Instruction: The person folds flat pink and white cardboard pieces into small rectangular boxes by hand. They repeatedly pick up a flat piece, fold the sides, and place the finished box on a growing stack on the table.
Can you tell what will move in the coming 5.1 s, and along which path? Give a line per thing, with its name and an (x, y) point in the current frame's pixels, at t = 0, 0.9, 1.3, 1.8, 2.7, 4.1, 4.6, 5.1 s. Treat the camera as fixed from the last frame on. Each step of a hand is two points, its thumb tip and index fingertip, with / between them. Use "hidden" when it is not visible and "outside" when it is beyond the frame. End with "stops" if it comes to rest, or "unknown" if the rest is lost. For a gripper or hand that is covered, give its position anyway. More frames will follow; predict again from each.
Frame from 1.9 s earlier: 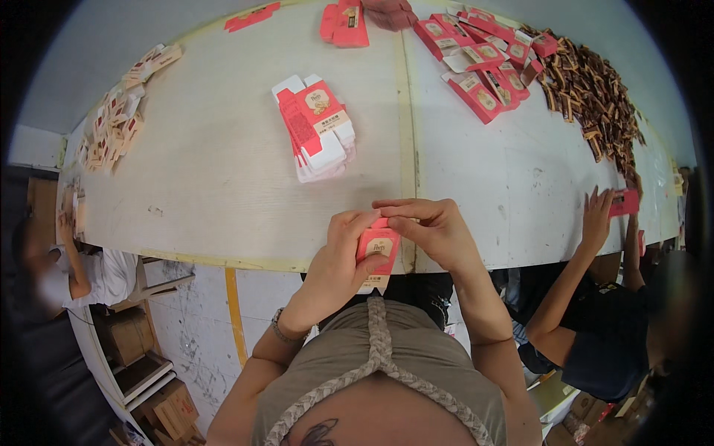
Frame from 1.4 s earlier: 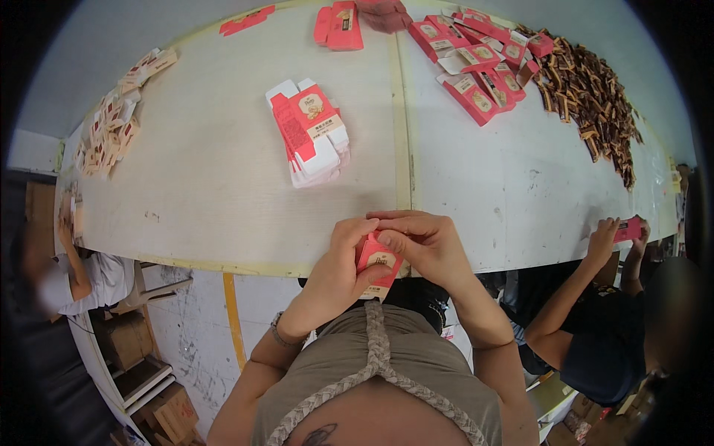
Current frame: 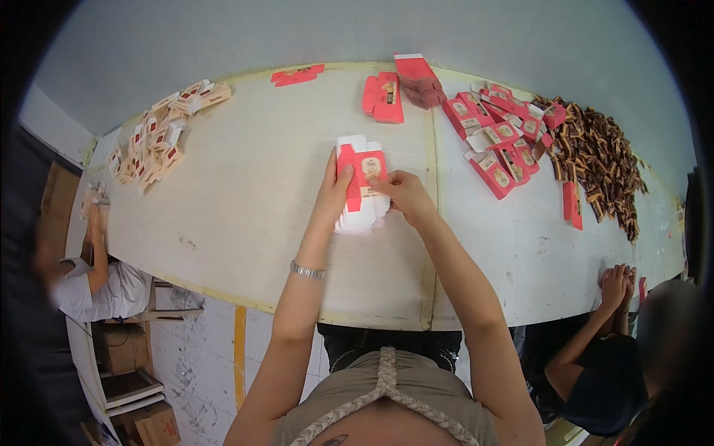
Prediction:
pink and white cardboard box: (363, 176) (423, 243) (413, 274) (411, 290) (459, 295) (568, 224) stops
pink and white cardboard box: hidden (370, 177) (370, 177) (370, 177) (370, 177) (408, 269) (410, 286) (405, 297)
left hand: (348, 166)/(340, 151) (399, 220)/(387, 169) (408, 261)/(399, 235) (403, 286)/(390, 253) (407, 284)/(407, 260) (413, 271)/(398, 234) (411, 292)/(392, 254) (415, 300)/(404, 265)
right hand: (371, 179)/(379, 185) (402, 250)/(436, 199) (407, 258)/(415, 234) (413, 270)/(409, 257) (462, 274)/(452, 252) (409, 258)/(417, 238) (422, 270)/(413, 255) (425, 278)/(416, 264)

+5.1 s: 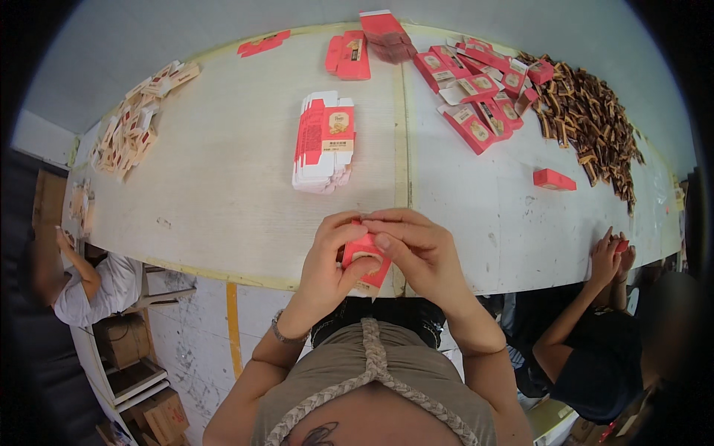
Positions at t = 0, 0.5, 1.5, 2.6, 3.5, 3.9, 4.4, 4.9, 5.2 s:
pink and white cardboard box: (365, 261) (376, 260) (534, 151) stops
pink and white cardboard box: (326, 132) (326, 132) (330, 131) (376, 213) (371, 252) (406, 240) (550, 156) stops
pink and white cardboard box: hidden hidden hidden (322, 133) (322, 133) (322, 133) (300, 112) (396, 114) (446, 206)
left hand: (378, 264)/(361, 225) (380, 263)/(369, 221) (326, 155)/(308, 135) (376, 220)/(360, 181) (377, 251)/(352, 210) (372, 233)/(365, 205) (282, 124)/(285, 107) (364, 93)/(382, 107) (450, 170)/(449, 174)
right hand: (383, 239)/(372, 223) (391, 234)/(381, 220) (352, 128)/(357, 132) (378, 201)/(386, 183) (383, 235)/(368, 211) (424, 222)/(416, 197) (303, 106)/(309, 112) (389, 172)/(394, 179) (477, 290)/(474, 290)

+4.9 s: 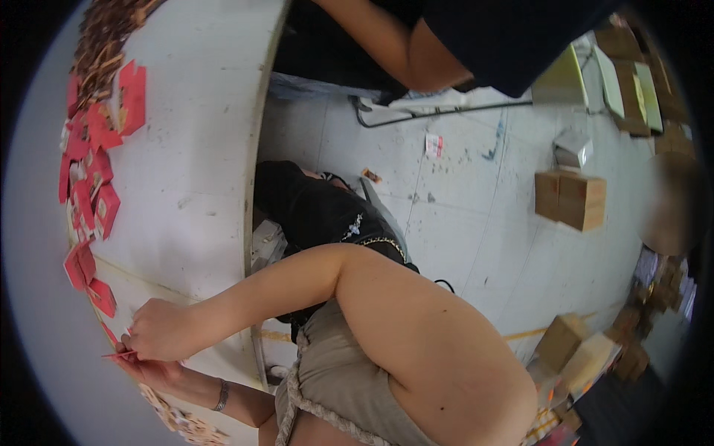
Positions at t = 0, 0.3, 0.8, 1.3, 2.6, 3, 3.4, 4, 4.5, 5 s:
pink and white cardboard box: (121, 353) (175, 275) (207, 269) hidden (233, 253) (238, 247) (197, 271) (216, 312) (222, 302) (233, 307)
left hand: (119, 363)/(122, 348) (146, 276)/(151, 274) (168, 284)/(175, 282) (154, 266)/(171, 278) (212, 242)/(213, 244) (216, 242)/(219, 249) (168, 284)/(168, 280) (203, 345)/(178, 331) (197, 314)/(187, 314) (214, 320)/(196, 329)
right hand: (150, 361)/(156, 350) (286, 201)/(288, 202) (373, 195)/(371, 194) (370, 188)/(374, 179) (378, 180)/(372, 163) (381, 177)/(379, 172) (316, 175)/(311, 176) (231, 344)/(187, 313) (196, 313)/(184, 305) (192, 331)/(189, 327)

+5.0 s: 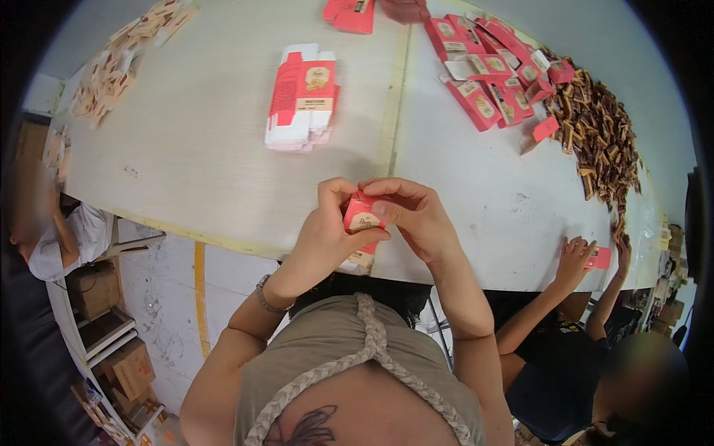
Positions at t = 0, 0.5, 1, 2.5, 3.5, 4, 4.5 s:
pink and white cardboard box: (363, 226) (327, 232) (351, 240) (553, 185) stops
pink and white cardboard box: (303, 89) (303, 89) (303, 89) (397, 154) (369, 233) (371, 251) (516, 157)
left hand: (385, 234)/(355, 188) (335, 248)/(297, 196) (363, 247)/(351, 213) (385, 165)/(361, 105) (379, 239)/(362, 190) (370, 217)/(364, 200) (298, 107)/(289, 86)
right hand: (376, 204)/(369, 188) (312, 217)/(306, 203) (370, 244)/(362, 223) (392, 160)/(416, 127) (392, 218)/(385, 195) (385, 231)/(369, 203) (326, 84)/(335, 92)

